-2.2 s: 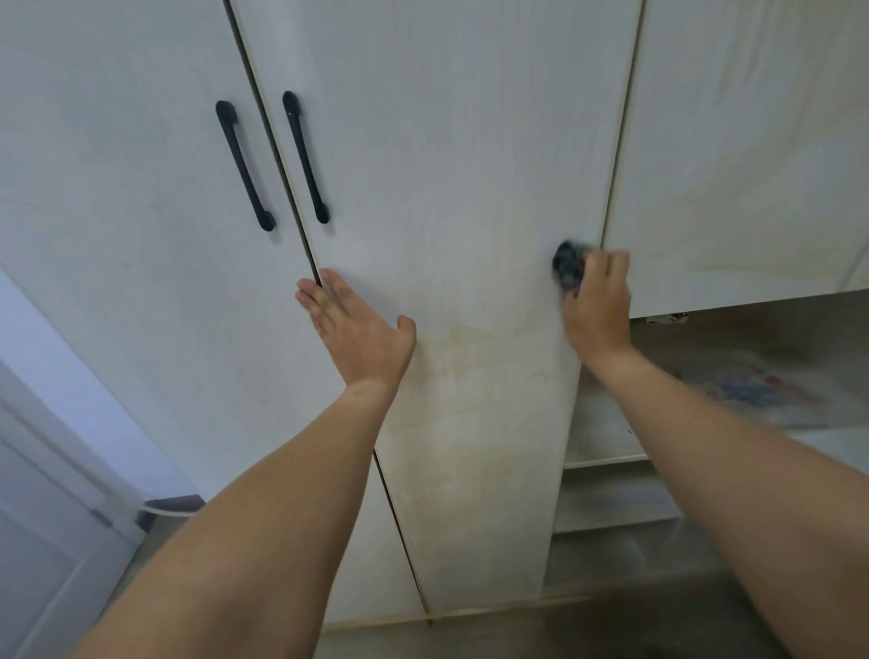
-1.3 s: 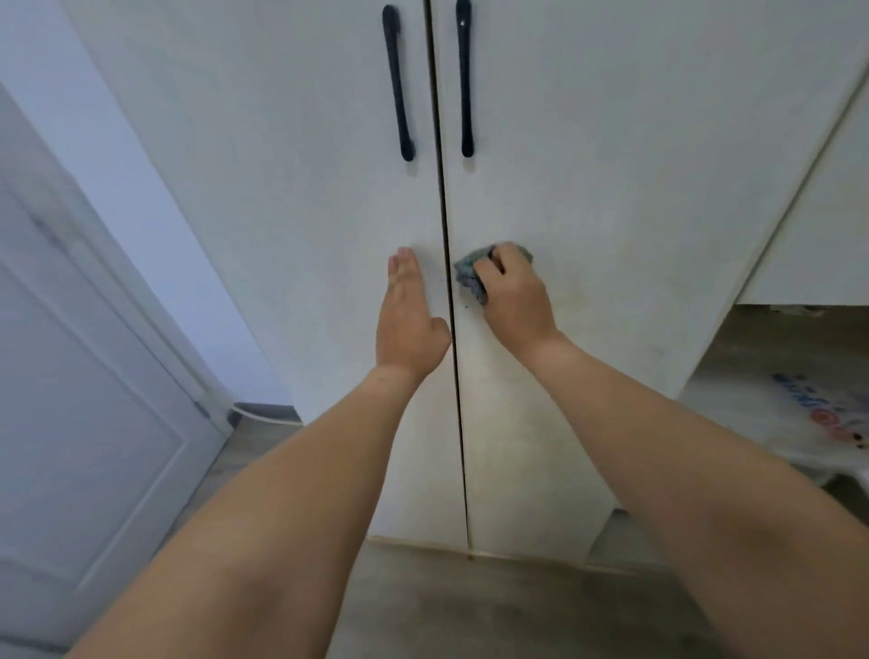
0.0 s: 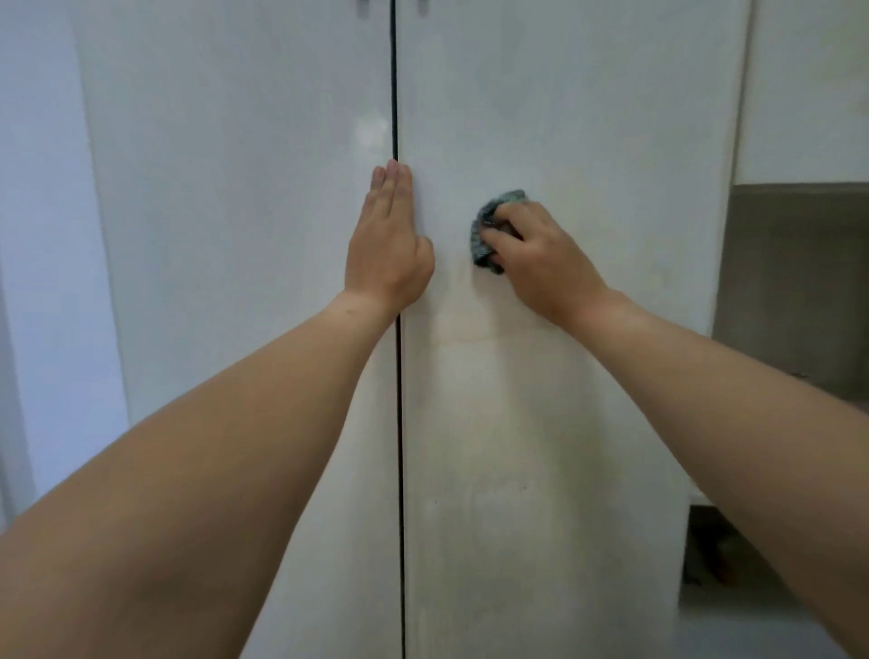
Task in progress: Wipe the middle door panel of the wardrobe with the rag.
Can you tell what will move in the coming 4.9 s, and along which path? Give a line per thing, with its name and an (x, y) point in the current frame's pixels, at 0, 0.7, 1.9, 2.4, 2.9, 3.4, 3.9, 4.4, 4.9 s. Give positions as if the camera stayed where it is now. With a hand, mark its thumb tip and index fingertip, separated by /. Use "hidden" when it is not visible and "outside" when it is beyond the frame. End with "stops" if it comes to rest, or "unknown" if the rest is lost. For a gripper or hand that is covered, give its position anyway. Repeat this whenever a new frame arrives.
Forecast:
blue-green rag: (494, 228) (637, 183) (425, 198) (403, 189) (426, 320) (577, 239) (669, 229) (572, 307) (468, 299)
left hand: (407, 233)/(394, 164) (457, 223)/(409, 177) (378, 273)/(366, 215) (374, 273)/(363, 215) (404, 313)/(385, 255) (476, 316)/(436, 247) (514, 300)/(446, 242) (497, 306)/(440, 245) (389, 356)/(366, 286)
right hand: (505, 245)/(496, 231) (639, 195)/(641, 182) (409, 239)/(425, 231) (416, 201)/(412, 196) (425, 333)/(417, 318) (580, 239)/(581, 231) (669, 240)/(675, 223) (582, 312)/(575, 298) (478, 308)/(472, 294)

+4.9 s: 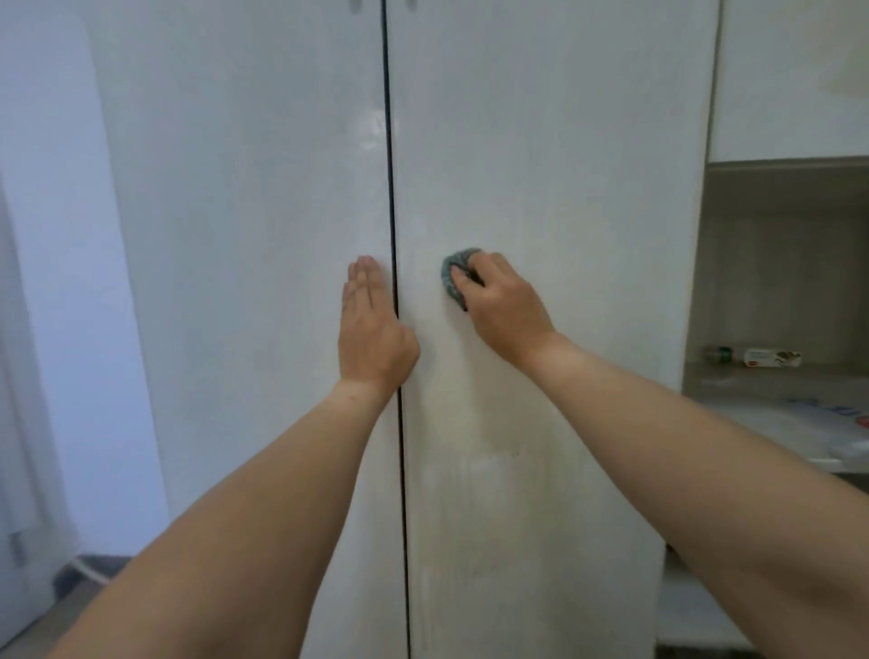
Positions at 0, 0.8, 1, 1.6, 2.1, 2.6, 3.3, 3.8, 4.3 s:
blue-green rag: (460, 274) (465, 323) (484, 323) (663, 314) (549, 348) (441, 372) (421, 311) (444, 351) (521, 348)
left hand: (387, 330)/(365, 264) (381, 343)/(364, 270) (423, 350)/(396, 282) (474, 361)/(429, 295) (407, 377)/(385, 309) (385, 384)/(379, 314) (361, 405)/(365, 345) (376, 411)/(366, 344) (437, 427)/(425, 357)
right hand: (469, 283)/(464, 270) (472, 324)/(471, 315) (488, 330)/(487, 314) (669, 328)/(674, 322) (557, 362)/(561, 331) (450, 369)/(448, 370) (423, 321)/(420, 308) (425, 362)/(434, 348) (515, 356)/(521, 353)

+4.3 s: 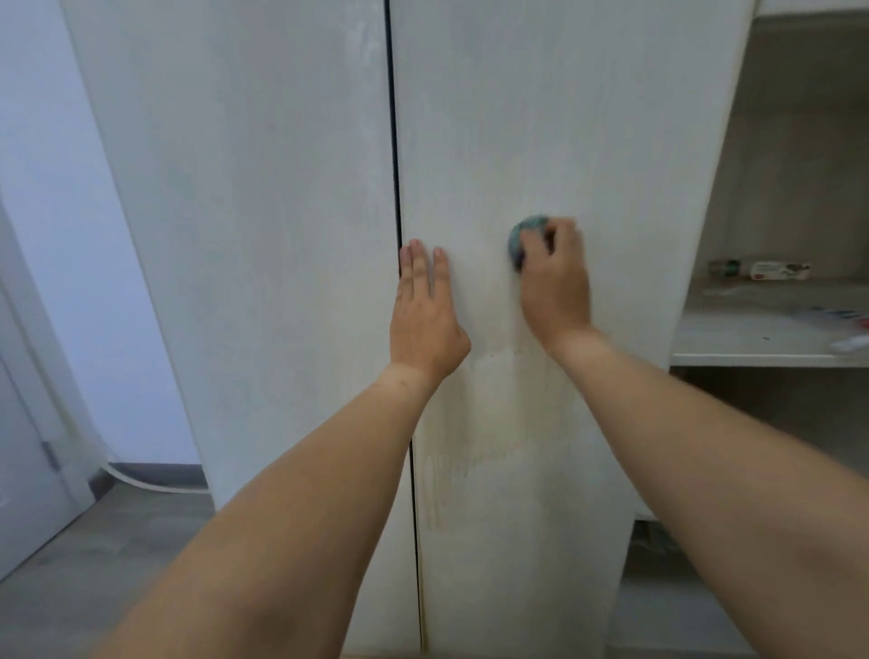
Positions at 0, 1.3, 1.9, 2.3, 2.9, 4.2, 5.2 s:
blue-green rag: (528, 239) (672, 253) (493, 389) (418, 394) (433, 363) (494, 403) (441, 374)
left hand: (440, 322)/(428, 252) (524, 315)/(501, 241) (417, 359)/(405, 299) (377, 357)/(381, 296) (381, 362)/(373, 302) (449, 388)/(411, 336) (379, 420)/(361, 375)
right hand: (522, 248)/(528, 245) (682, 267)/(679, 254) (493, 387)/(495, 392) (424, 398)/(423, 399) (430, 367)/(430, 364) (501, 401)/(497, 400) (448, 383)/(443, 370)

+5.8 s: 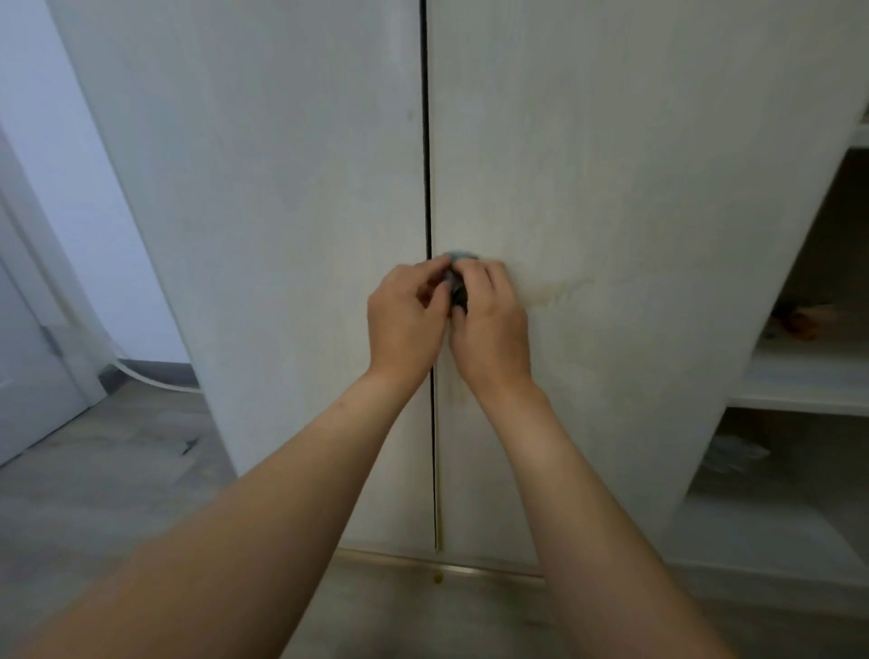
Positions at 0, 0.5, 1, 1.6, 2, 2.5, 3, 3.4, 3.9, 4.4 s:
blue-green rag: (458, 276) (520, 247) (621, 221) (759, 242) (749, 196) (639, 94) (480, 120) (467, 344) (453, 424) (503, 409)
left hand: (444, 280)/(449, 249) (502, 275)/(508, 246) (597, 242)/(601, 217) (738, 266)/(744, 249) (716, 209)/(732, 187) (601, 127)/(608, 114) (454, 137)/(462, 130) (439, 294)/(447, 290) (425, 346)/(437, 339) (416, 349)/(420, 344)
right hand: (463, 298)/(456, 260) (522, 275)/(520, 249) (619, 257)/(622, 219) (770, 274)/(764, 245) (740, 221)/(754, 190) (628, 112)/(639, 88) (482, 148)/(476, 126) (495, 311)/(511, 296) (527, 334)/(515, 359) (508, 368)/(492, 386)

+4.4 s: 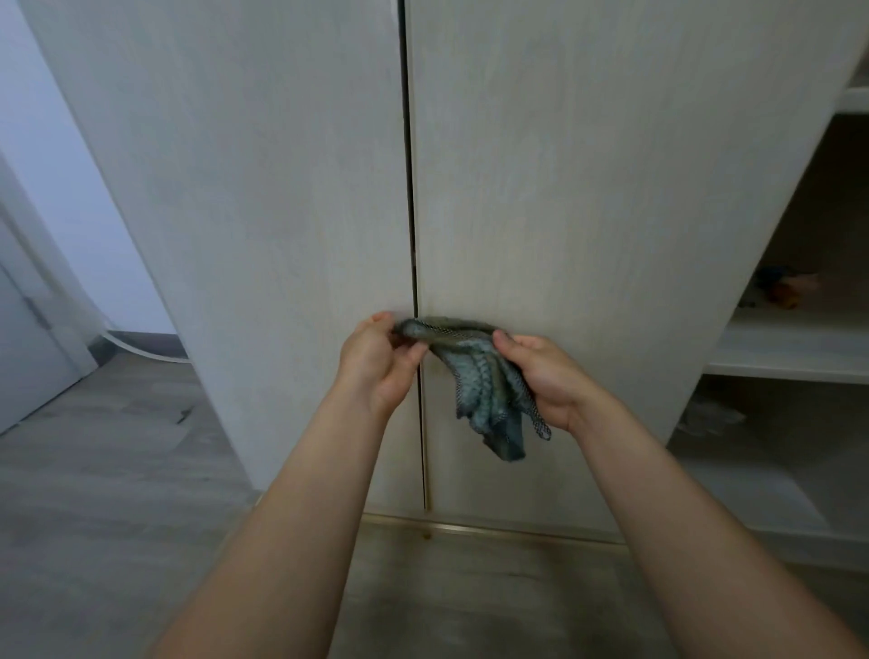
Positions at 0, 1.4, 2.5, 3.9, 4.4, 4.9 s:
blue-green rag: (485, 378) (465, 328) (451, 301) (597, 314) (554, 316) (455, 399)
left hand: (400, 320)/(404, 314) (460, 336)/(447, 314) (412, 330)/(360, 263) (465, 370)/(392, 315) (460, 375)/(389, 318) (450, 405)/(452, 387)
right hand: (490, 338)/(475, 355) (471, 320)/(470, 332) (450, 328)/(428, 313) (594, 314)/(607, 301) (550, 317)/(552, 305) (459, 407)/(457, 388)

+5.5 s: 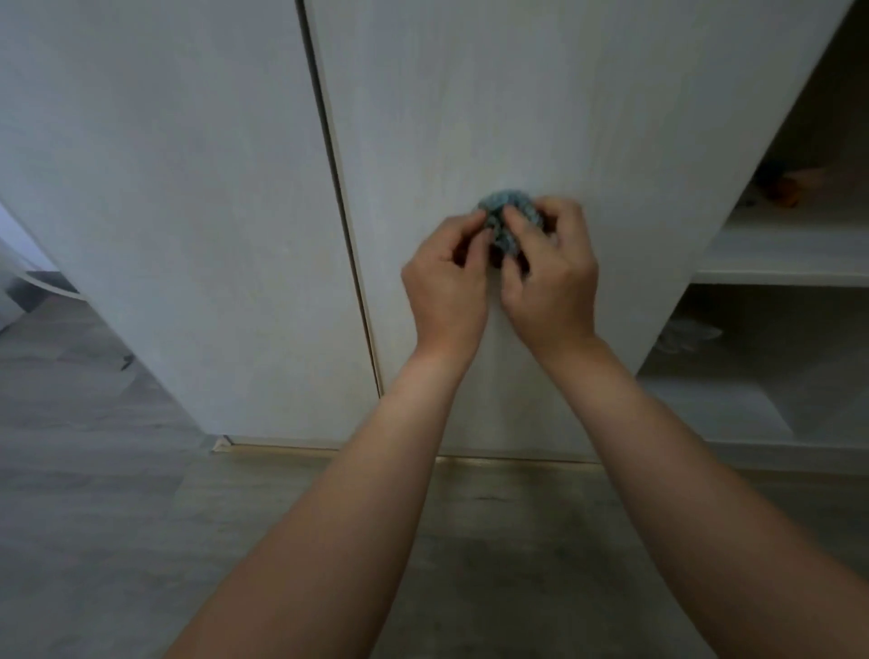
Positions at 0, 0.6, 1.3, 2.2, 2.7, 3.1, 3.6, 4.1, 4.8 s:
blue-green rag: (508, 221) (590, 207) (662, 163) (624, 127) (530, 106) (409, 271) (394, 331) (408, 362) (435, 366)
left hand: (481, 240)/(489, 223) (554, 231)/(563, 209) (634, 185)/(636, 163) (587, 152)/(595, 130) (495, 129)/(504, 100) (388, 284)/(392, 261) (378, 342)/(376, 323) (393, 373)/(389, 353) (423, 374)/(423, 363)
right hand: (516, 241)/(514, 214) (619, 221)/(607, 194) (689, 176)/(674, 137) (636, 135)/(635, 108) (538, 123)/(536, 94) (427, 286)/(424, 259) (398, 339)/(397, 330) (409, 370)/(412, 359) (443, 372)/(446, 369)

